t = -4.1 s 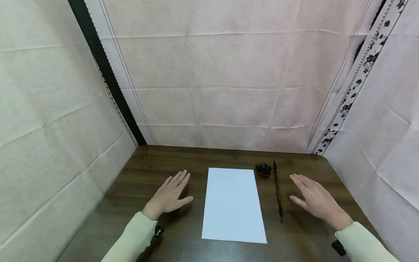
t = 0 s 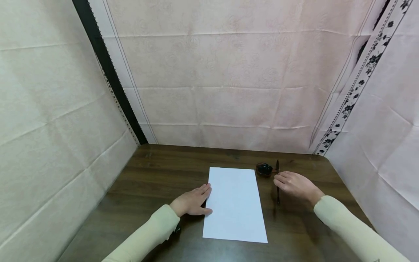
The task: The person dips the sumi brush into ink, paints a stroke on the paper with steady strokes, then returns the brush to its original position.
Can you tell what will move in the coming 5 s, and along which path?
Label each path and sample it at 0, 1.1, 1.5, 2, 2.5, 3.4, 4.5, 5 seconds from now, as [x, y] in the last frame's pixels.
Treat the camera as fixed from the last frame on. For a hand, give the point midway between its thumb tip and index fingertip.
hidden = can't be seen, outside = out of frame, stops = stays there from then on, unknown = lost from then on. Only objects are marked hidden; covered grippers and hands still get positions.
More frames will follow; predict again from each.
dark sumi brush: [278, 181] [286, 150] [288, 143] [283, 145] [279, 150] [276, 154] stops
right hand: [276, 179] [283, 151] [283, 146] [279, 147] [274, 153] [270, 159] [271, 154] [270, 158]

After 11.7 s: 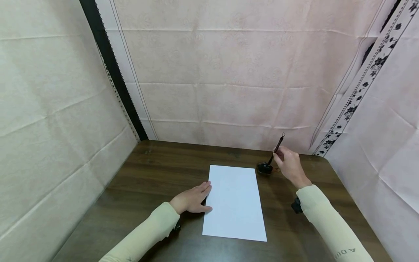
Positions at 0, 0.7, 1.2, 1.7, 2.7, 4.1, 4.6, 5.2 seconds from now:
dark sumi brush: [275, 151] [277, 151] [279, 146] [281, 141] [249, 156] [233, 176] [233, 176] [241, 176]
right hand: [272, 153] [274, 152] [276, 149] [276, 142] [244, 157] [228, 179] [229, 179] [237, 179]

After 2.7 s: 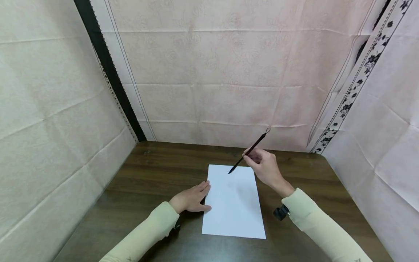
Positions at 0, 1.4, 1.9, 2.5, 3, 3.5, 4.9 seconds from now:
dark sumi brush: [246, 154] [231, 175] [231, 175] [239, 175] [248, 175] [253, 174] [285, 158]
right hand: [242, 156] [226, 177] [227, 177] [235, 178] [244, 178] [250, 178] [276, 155]

